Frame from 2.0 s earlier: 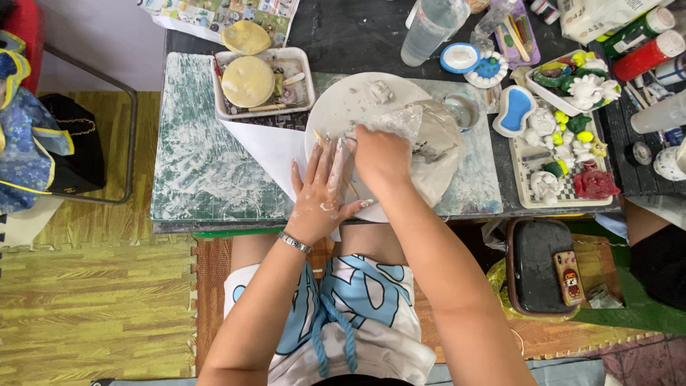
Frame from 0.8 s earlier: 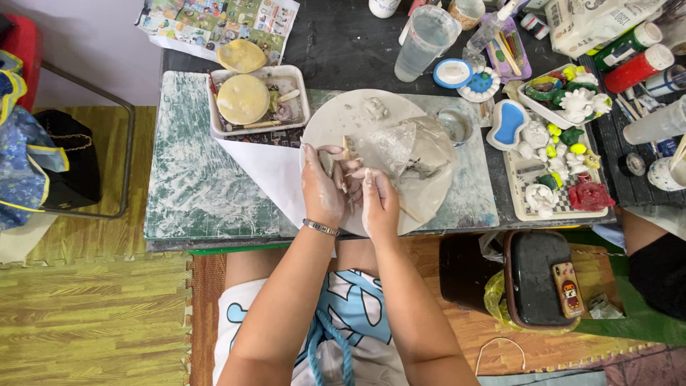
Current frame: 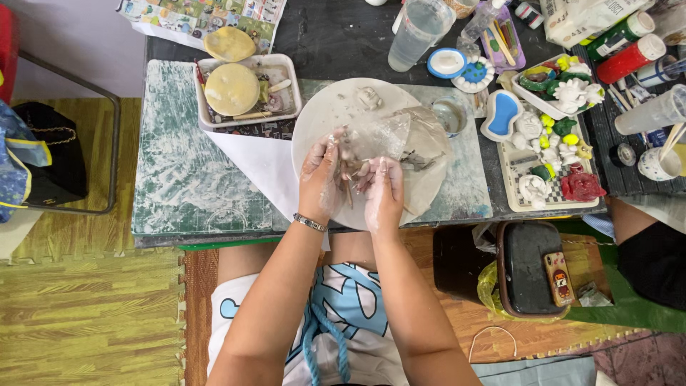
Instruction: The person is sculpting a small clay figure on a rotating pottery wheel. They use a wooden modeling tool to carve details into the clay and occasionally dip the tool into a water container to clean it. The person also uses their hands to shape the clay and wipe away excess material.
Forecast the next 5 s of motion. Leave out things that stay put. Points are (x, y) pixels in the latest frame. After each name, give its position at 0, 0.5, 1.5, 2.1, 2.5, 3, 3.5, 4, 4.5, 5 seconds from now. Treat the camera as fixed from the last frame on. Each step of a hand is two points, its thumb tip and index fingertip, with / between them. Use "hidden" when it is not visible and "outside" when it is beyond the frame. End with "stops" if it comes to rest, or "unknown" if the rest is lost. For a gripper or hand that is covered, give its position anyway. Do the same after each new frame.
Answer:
small piece of gray clay: (359, 175) (345, 179) (339, 145) hidden hidden hidden hidden hidden hidden hidden
left hand: (332, 145)/(340, 133) (325, 151)/(335, 169) (299, 146)/(336, 122) (313, 146)/(335, 122) (310, 144)/(316, 117) (311, 139)/(319, 114) (315, 138)/(317, 114) (328, 141)/(319, 117) stops
right hand: (383, 167)/(375, 163) (383, 168)/(375, 166) (340, 162)/(337, 134) outside unknown

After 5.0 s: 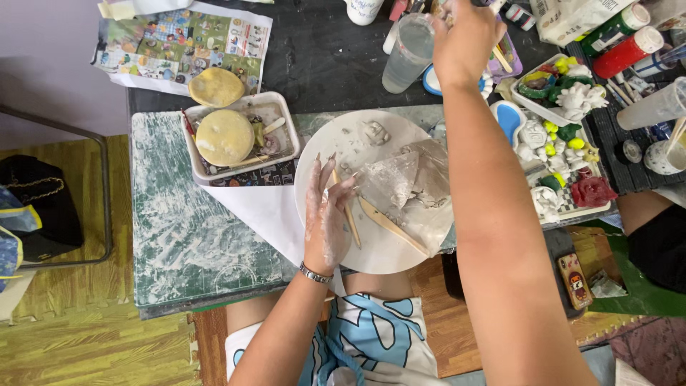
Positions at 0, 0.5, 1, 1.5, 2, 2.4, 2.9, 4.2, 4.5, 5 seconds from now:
left hand: (332, 193)/(318, 162) (330, 193)/(318, 162) (332, 195)/(323, 162) (331, 196)/(328, 164) (304, 189)/(332, 160) (293, 191)/(335, 167) (309, 196)/(334, 182) (334, 235)/(343, 201) (314, 245)/(320, 198) (341, 245)/(348, 218)
right hand: (431, 26)/(443, 15) (434, 23)/(446, 17) (430, 22)/(444, 21) (425, 29)/(434, 20) (337, 178)/(345, 157) (319, 223)/(313, 205) (377, 229)/(378, 206) (413, 192)/(409, 218) (379, 243)/(353, 244) (394, 254)/(398, 201)

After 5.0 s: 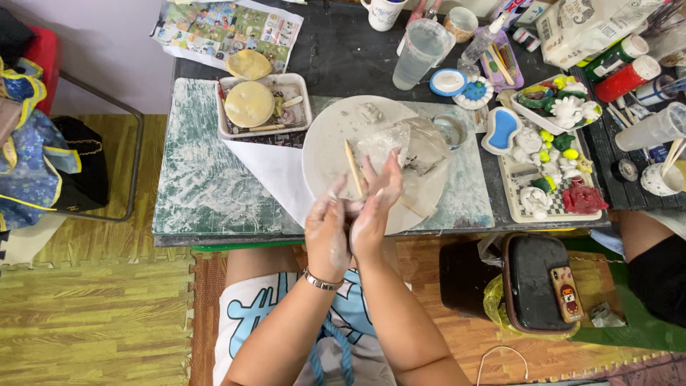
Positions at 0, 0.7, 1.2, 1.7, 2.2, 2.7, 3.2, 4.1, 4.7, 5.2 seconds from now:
paper sheet printed with craft photos: (273, 172) (273, 172) (273, 172) (273, 172) (273, 172) (277, 179) (271, 184) (268, 191) stops
small piece of gray clay: (353, 207) hidden hidden hidden hidden hidden hidden hidden (380, 196) hidden
left hand: (335, 196)/(345, 178) (298, 188)/(349, 173) (323, 200)/(369, 195) (329, 210)/(362, 203) (310, 200)/(343, 193) (300, 172)/(284, 144) (277, 192)/(261, 168) (259, 218)/(246, 218) (318, 195)/(323, 181) (227, 223)/(244, 209)
right hand: (377, 197)/(388, 160) (322, 227)/(319, 201) (346, 205)/(341, 206) (419, 180)/(403, 205) (404, 178)/(397, 208) (404, 183)/(392, 201) (422, 185)/(406, 211) (388, 188)/(384, 177) (380, 190)/(401, 169) (388, 186)/(391, 168)

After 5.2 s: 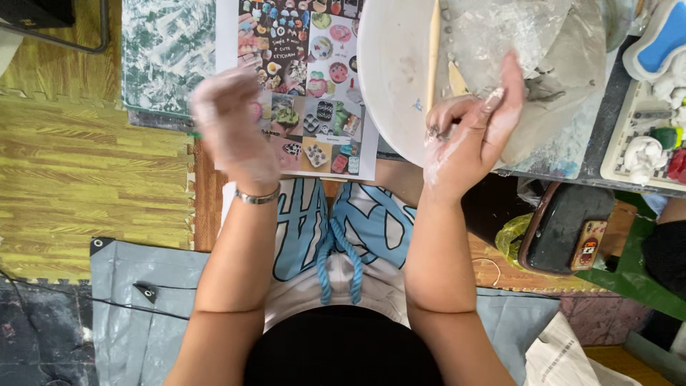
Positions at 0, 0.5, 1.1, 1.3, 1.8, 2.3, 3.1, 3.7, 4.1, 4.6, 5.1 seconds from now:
small piece of gray clay: hidden hidden hidden hidden (493, 141) (489, 127) (481, 104) hidden hidden hidden hidden
left hand: (218, 102)/(247, 79) (250, 127)/(277, 117) (142, 133)/(185, 108) (144, 121)/(186, 101) (146, 113)/(186, 93) (316, 47)/(330, 36) (146, 125)/(165, 96) (142, 119)/(162, 93) (143, 117)/(163, 93) (145, 115)/(167, 93) (171, 90)/(176, 78)
right hand: (489, 102)/(507, 69) (532, 117)/(552, 82) (517, 109)/(550, 85) (523, 105)/(547, 78) (550, 110)/(563, 68) (485, 105)/(514, 59) (461, 87)/(518, 49) (500, 97)/(484, 73) (523, 99)/(524, 79) (568, 115)/(528, 125) (570, 109)/(540, 127)

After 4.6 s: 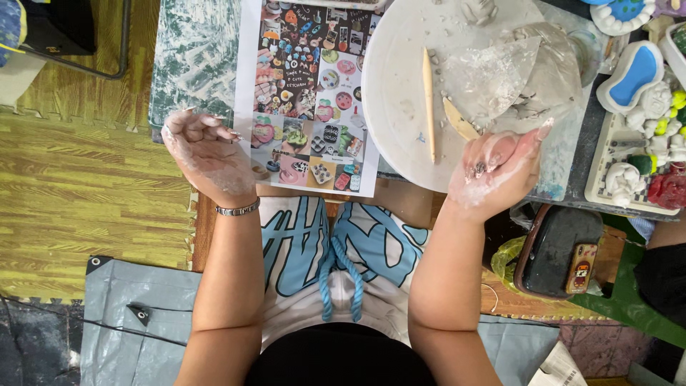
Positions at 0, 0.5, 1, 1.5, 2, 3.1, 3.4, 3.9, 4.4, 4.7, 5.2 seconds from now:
pointed wooden modeling stick: (429, 104) (429, 104) (429, 104) (429, 104) (429, 104) (429, 104) (435, 112) stops
left hand: (168, 137)/(188, 118) (195, 115)/(199, 104) (327, 92)/(340, 77) (343, 104)/(341, 82) (328, 96)/(323, 70) (327, 94)/(329, 75) (302, 102)/(319, 91) (210, 57)/(232, 56) (309, 129)/(309, 105) (337, 113)/(363, 105) (442, 128)/(448, 71)
right hand: (548, 140)/(514, 148) (549, 135)/(524, 150) (439, 124)/(476, 90) (511, 124)/(476, 139) (492, 115)/(478, 113) (453, 107)/(456, 102) (423, 123)/(450, 105) (306, 207)/(324, 164) (313, 206)/(327, 159) (398, 163)/(394, 141) (415, 168)/(455, 98)

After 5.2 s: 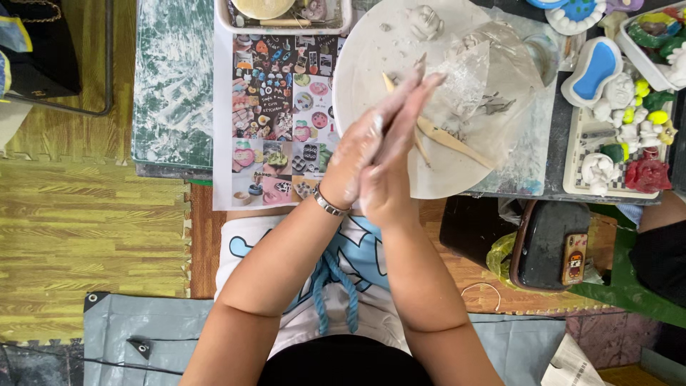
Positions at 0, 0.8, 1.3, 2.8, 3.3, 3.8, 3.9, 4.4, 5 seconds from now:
flat wooden modeling knife: (454, 144) (454, 144) (454, 144) (465, 138) (503, 145) (625, 88) (628, 66) (594, 50) (566, 48)
small piece of gray clay: hidden (363, 139) (304, 134) hidden hidden hidden hidden hidden hidden
left hand: (405, 128)/(407, 75) (342, 100)/(363, 73) (254, 91)/(318, 79) (467, 104)/(463, 49) (460, 112)/(486, 38) (466, 121)/(495, 49) (464, 123)/(497, 54) (462, 122)/(497, 59) (459, 120)/(490, 58)
right hand: (385, 167)/(418, 99) (447, 149)/(439, 73) (479, 128)/(466, 118) (455, 151)/(475, 138) (486, 153)/(506, 148) (655, 81)/(630, 81) (674, 44)/(634, 50) (646, 33)/(596, 49) (581, 53)/(544, 54)

